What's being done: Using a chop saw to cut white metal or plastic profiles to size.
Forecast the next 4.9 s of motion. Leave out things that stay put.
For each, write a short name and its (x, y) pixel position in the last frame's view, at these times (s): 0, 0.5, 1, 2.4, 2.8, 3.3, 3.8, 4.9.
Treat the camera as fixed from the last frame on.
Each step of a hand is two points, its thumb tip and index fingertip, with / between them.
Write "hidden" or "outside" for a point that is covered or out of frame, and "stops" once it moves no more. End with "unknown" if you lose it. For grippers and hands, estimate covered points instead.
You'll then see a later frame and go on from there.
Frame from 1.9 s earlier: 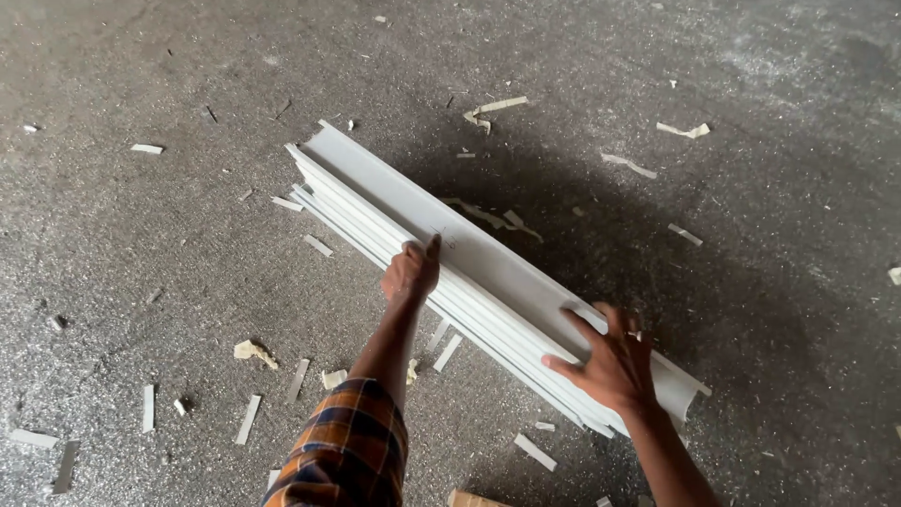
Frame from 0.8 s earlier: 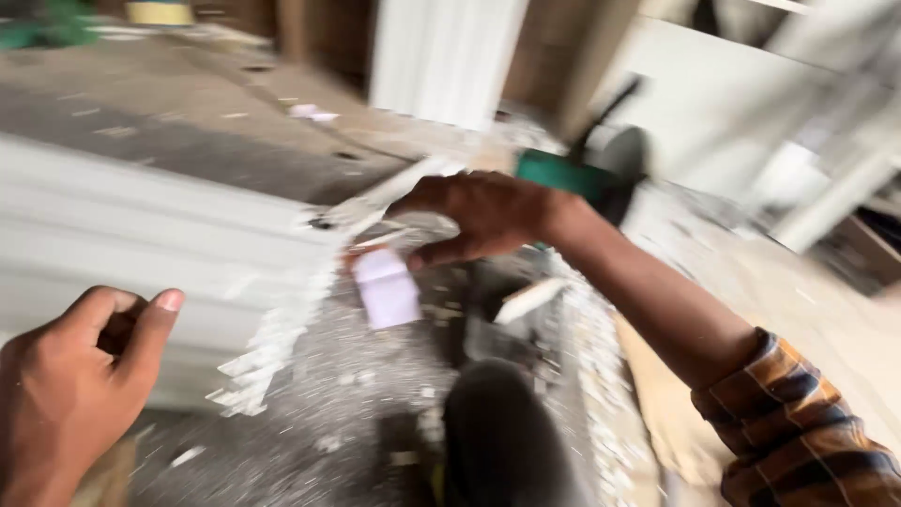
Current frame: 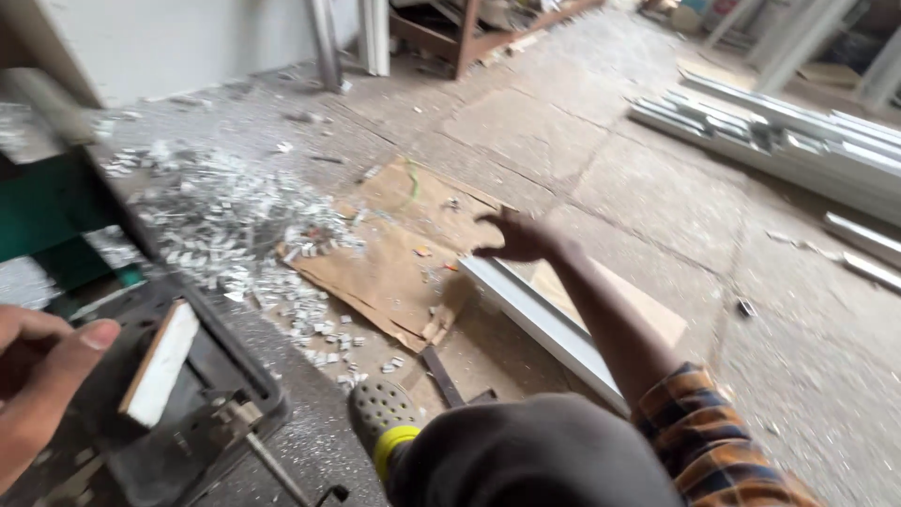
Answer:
white ribbed profile: (542, 321) (594, 338) (581, 275) (485, 142) (468, 144) (480, 132) (492, 147) (534, 281)
right hand: (476, 261)/(477, 221) (573, 360)/(598, 320) (573, 305)/(594, 263) (484, 154)/(508, 128) (480, 147)/(507, 124) (481, 131)/(519, 113) (493, 156)/(522, 124) outside

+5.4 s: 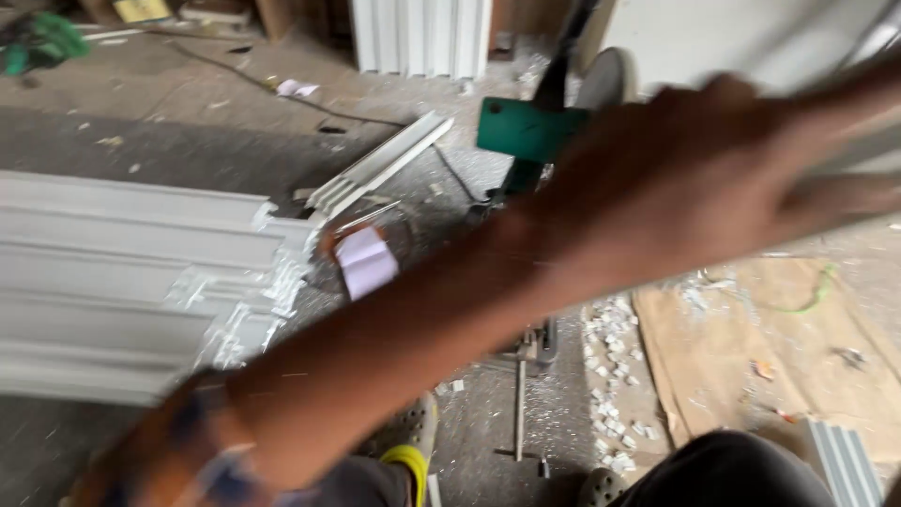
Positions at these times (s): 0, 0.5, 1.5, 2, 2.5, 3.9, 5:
white ribbed profile: (852, 176) (362, 325) (453, 319) stops
green chop saw: (549, 134) (549, 134) (549, 134) (549, 134) (549, 134) hidden (529, 152)
left hand: (892, 210)/outside (449, 313)/(468, 261) (503, 293)/(518, 266) (508, 293)/(518, 267) (506, 294)/(523, 262) (507, 283)/(533, 257) (508, 283)/(534, 259)
right hand: (845, 6)/outside (798, 50)/(809, 25) (723, 112)/(724, 95) unknown

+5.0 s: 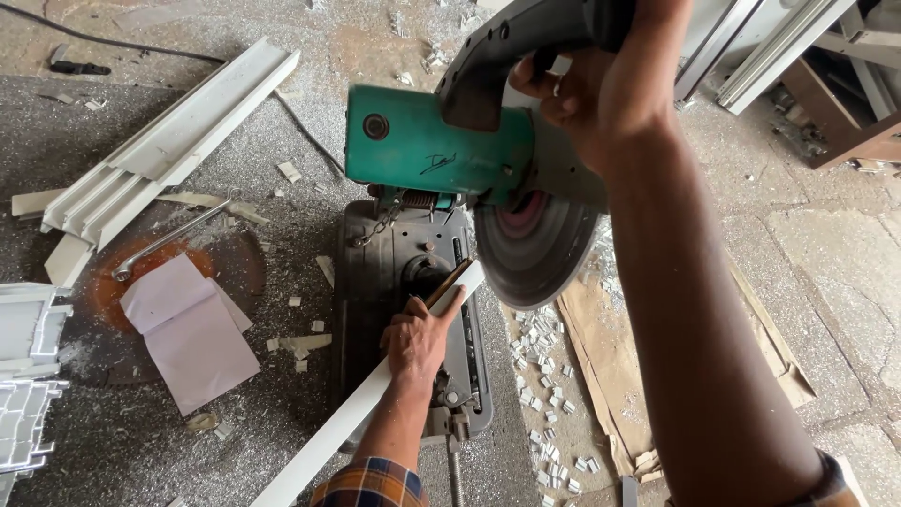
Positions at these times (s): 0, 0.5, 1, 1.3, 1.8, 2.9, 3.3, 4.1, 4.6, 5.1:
white ribbed profile: (355, 408) (357, 405) (355, 407) (357, 405) (364, 391) (361, 394) (359, 397) (353, 402) stops
green chop saw: (472, 152) (477, 154) (476, 155) (476, 158) (477, 159) (476, 180) (476, 186) (473, 198) (474, 211) (470, 222)
right hand: outside/(536, 0) outside/(539, 12) outside/(544, 8) outside/(551, 4) (604, 6)/(547, 19) (596, 107)/(542, 93) (587, 146)/(539, 117) (583, 207)/(538, 169) (576, 244)/(542, 199) (568, 297)/(533, 240)

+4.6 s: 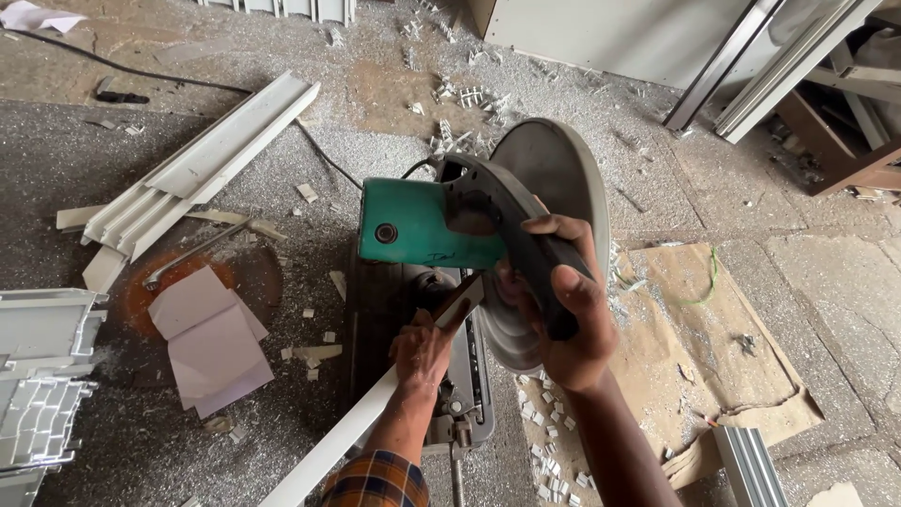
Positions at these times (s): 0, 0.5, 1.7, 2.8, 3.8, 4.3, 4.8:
white ribbed profile: (358, 418) (358, 418) (349, 431) (352, 422) (383, 404) outside outside
green chop saw: (476, 232) (477, 241) (461, 270) (457, 244) outside stops
left hand: (435, 330)/(465, 294) (435, 329)/(465, 295) (431, 333)/(462, 295) (430, 336)/(462, 295) (414, 338)/(392, 332) outside outside/(405, 492)
right hand: (563, 269)/(536, 226) (556, 317)/(528, 263) (524, 416)/(508, 341) (565, 324)/(541, 266) (621, 355)/(638, 314) outside/(569, 420) outside/(552, 451)

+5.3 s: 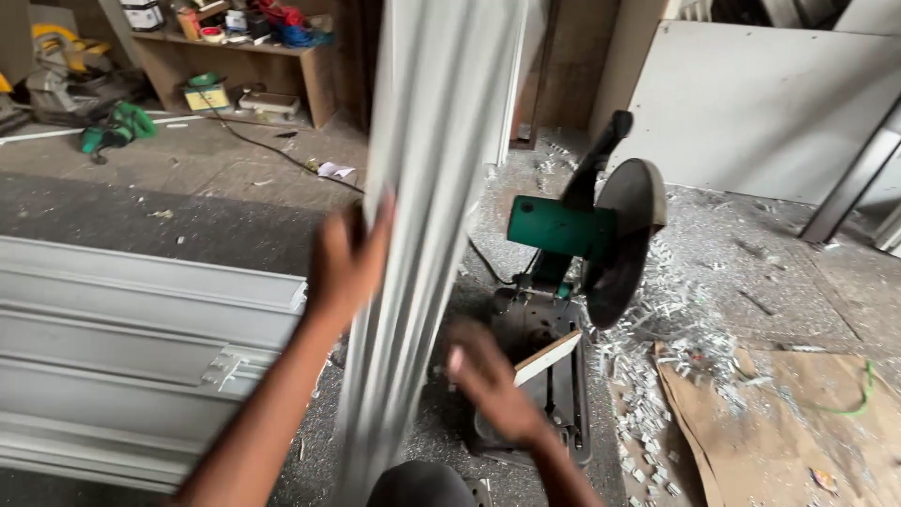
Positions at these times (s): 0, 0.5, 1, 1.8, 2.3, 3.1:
white ribbed profile: (420, 225) (458, 293) (493, 298) (499, 257) (510, 256) (525, 262)
left hand: (391, 204)/(371, 249) (437, 247)/(421, 261) (440, 268)/(444, 285) (514, 245)/(491, 202) (515, 213)/(485, 197) (526, 295)/(485, 253)
right hand: (457, 362)/(463, 325) (497, 362)/(510, 330) (549, 310)/(535, 292) (522, 232)/(568, 208) (524, 210)/(578, 193) (510, 302)/(524, 293)

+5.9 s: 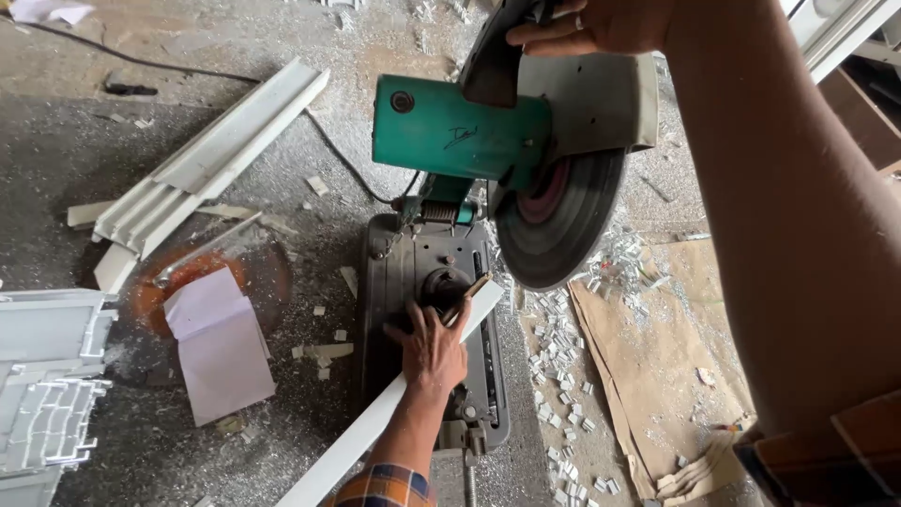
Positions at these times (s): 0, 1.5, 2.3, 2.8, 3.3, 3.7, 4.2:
green chop saw: (490, 141) (489, 144) (485, 178) (485, 180) (489, 180) (501, 181) (509, 187)
left hand: (462, 341)/(464, 296) (447, 354)/(476, 301) stops
right hand: outside outside outside/(542, 50) outside/(541, 51) outside/(545, 57) (619, 10)/(559, 41) (608, 56)/(557, 66)

